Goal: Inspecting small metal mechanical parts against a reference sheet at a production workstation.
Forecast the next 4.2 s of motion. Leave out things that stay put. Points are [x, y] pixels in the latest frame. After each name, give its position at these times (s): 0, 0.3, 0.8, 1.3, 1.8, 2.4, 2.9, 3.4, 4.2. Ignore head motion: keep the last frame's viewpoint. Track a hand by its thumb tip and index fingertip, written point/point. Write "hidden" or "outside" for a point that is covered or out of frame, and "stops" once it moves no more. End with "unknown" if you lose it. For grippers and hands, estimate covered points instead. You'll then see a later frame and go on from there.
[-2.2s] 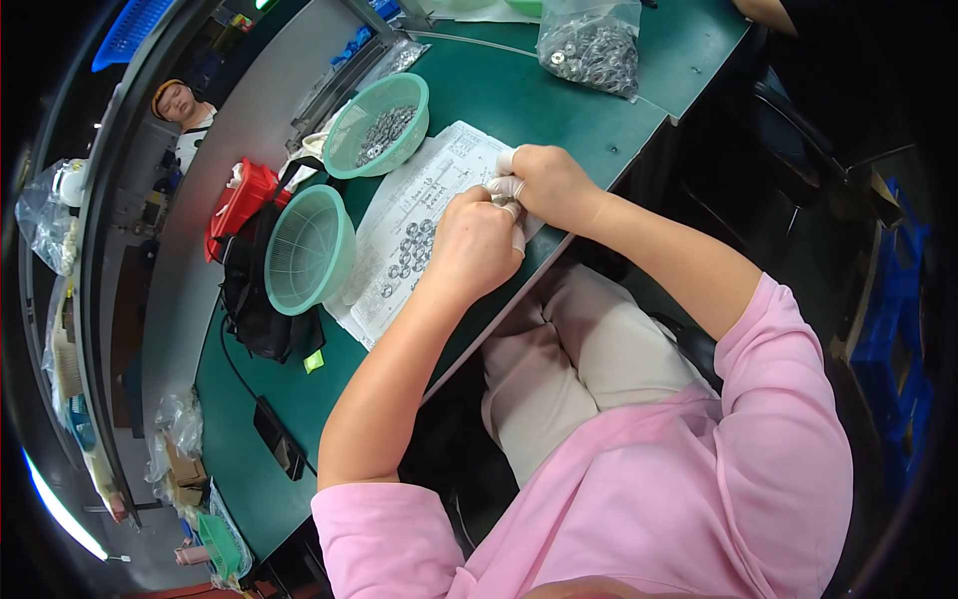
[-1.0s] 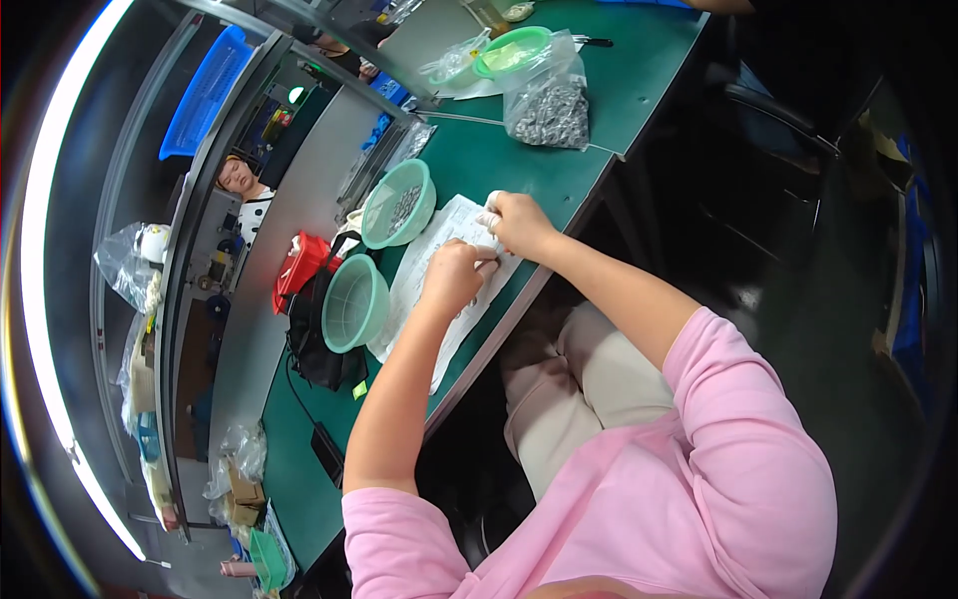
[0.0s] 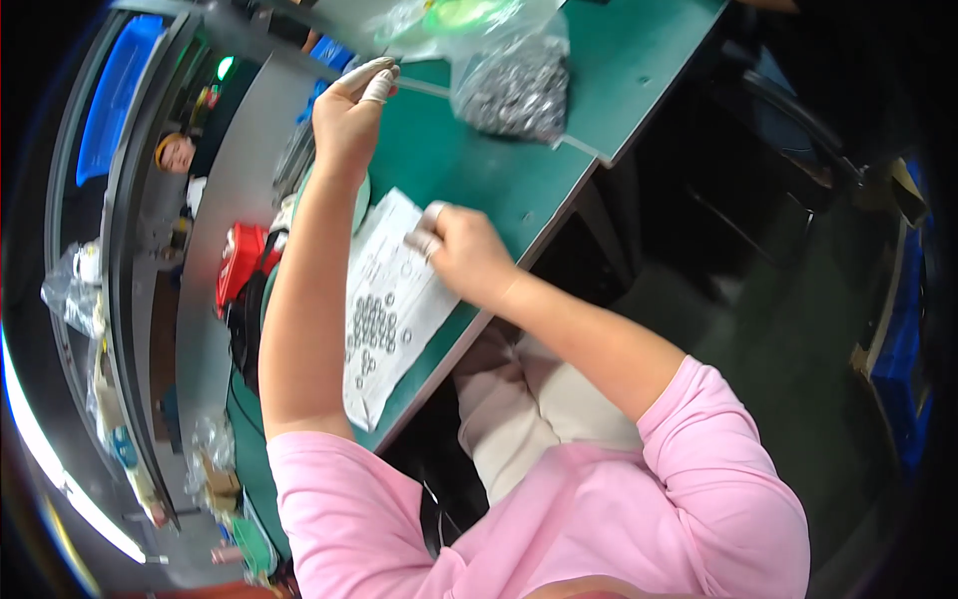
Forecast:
small silver metal ring part: [406, 335] [406, 335] [406, 335] [404, 304] stops
thin metal pin gauge: hidden hidden [439, 254] [428, 279] hidden hidden hidden hidden hidden
left hand: [390, 79]/[394, 65] [362, 266]/[363, 248] [414, 313]/[413, 288] [421, 308]/[417, 292] [421, 308]/[418, 290] unknown
right hand: [409, 235]/[427, 234] [416, 233]/[430, 236] [424, 231]/[437, 237] [416, 263]/[425, 262] [419, 268]/[428, 263] [416, 270]/[424, 263] [414, 274]/[422, 269] [418, 283]/[421, 273] [409, 263]/[418, 261]

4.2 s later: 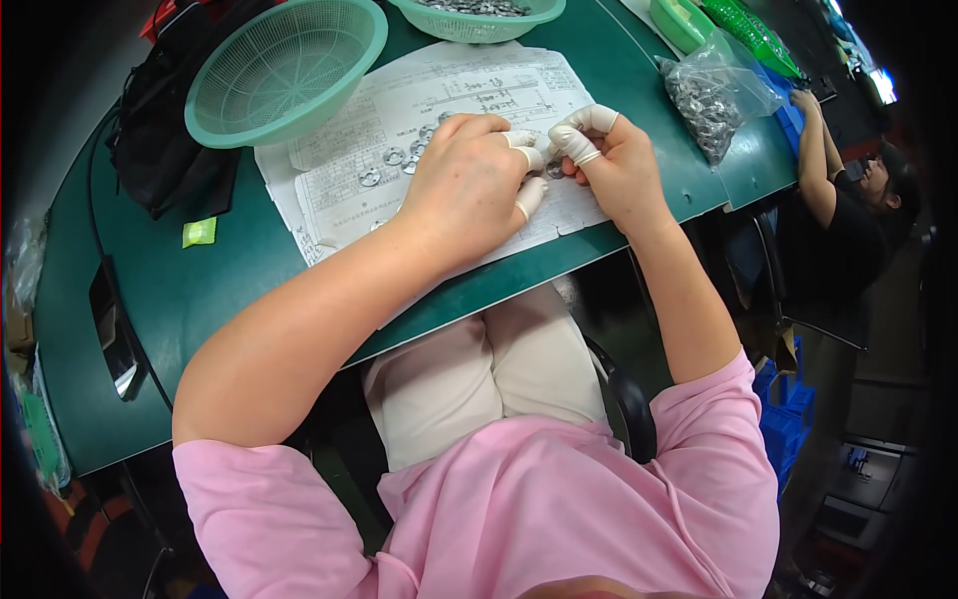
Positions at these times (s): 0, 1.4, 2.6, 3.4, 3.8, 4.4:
right hand: [552, 132]/[555, 138] [555, 115]/[558, 120] [543, 143]/[549, 136] [539, 139]/[546, 137] [533, 137]/[538, 133] [541, 139]/[545, 138]

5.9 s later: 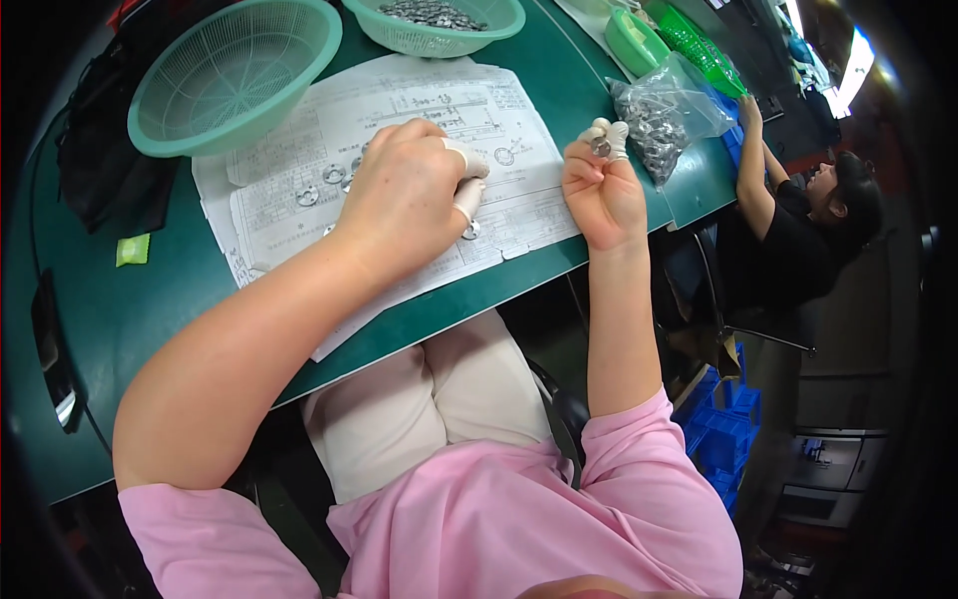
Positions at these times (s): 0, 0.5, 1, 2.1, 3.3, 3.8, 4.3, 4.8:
small silver metal ring part: [470, 231] [470, 231] hidden hidden [575, 167] [581, 163] [518, 203] hidden
left hand: [471, 186]/[476, 176] [471, 189]/[479, 179] [470, 205]/[477, 188] [468, 216]/[478, 199] [471, 208]/[480, 180] [469, 209]/[477, 182] [474, 207]/[485, 185] [486, 224]/[502, 197]
right hand: [615, 130]/[602, 122] [573, 135]/[559, 139] [495, 173]/[509, 164] [491, 181]/[505, 175] [599, 161]/[576, 166] [603, 165]/[578, 171] [525, 184]/[533, 187] [518, 190]/[534, 188]

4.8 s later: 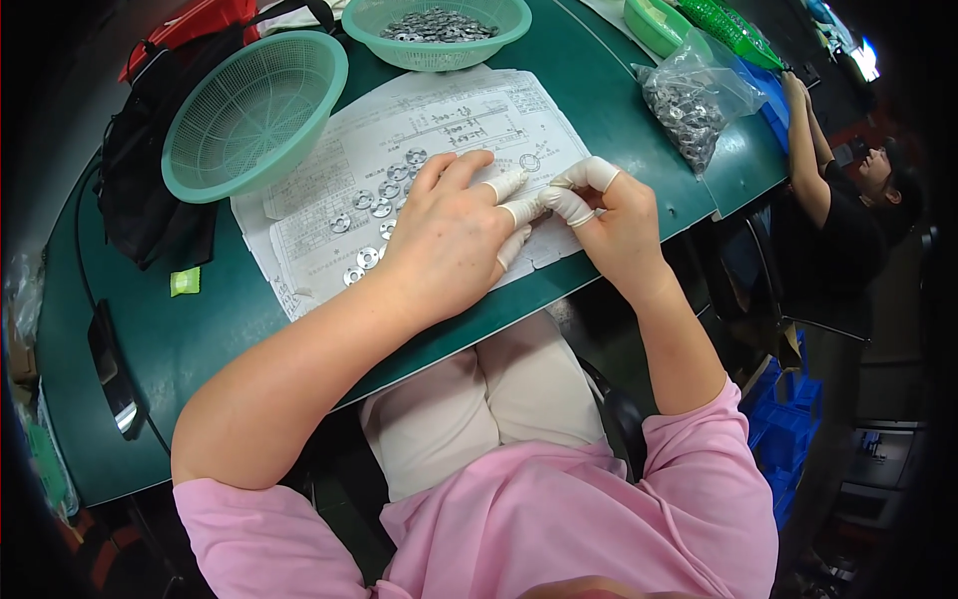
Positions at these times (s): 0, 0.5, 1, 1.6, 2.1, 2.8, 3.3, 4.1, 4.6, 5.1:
small silver metal ring part: hidden hidden hidden [617, 167] [619, 171] [610, 184] [557, 200] hidden hidden hidden
right hand: [547, 193]/[563, 190] [544, 198]/[559, 194] [538, 195]/[556, 192] [637, 160]/[618, 163] [643, 164]/[622, 168] [650, 165]/[622, 171] [592, 171]/[584, 181] [545, 198]/[558, 186] [543, 189]/[554, 185] [539, 192]/[549, 183]

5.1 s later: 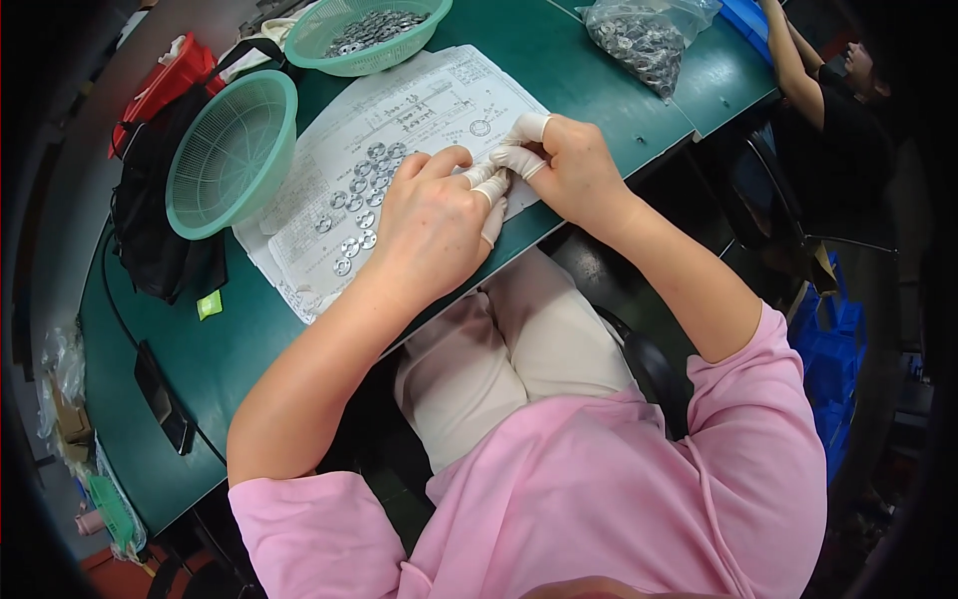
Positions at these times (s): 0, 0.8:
left hand: [491, 199]/[492, 182] [493, 202]/[497, 159]
right hand: [497, 150]/[506, 139] [509, 134]/[516, 139]

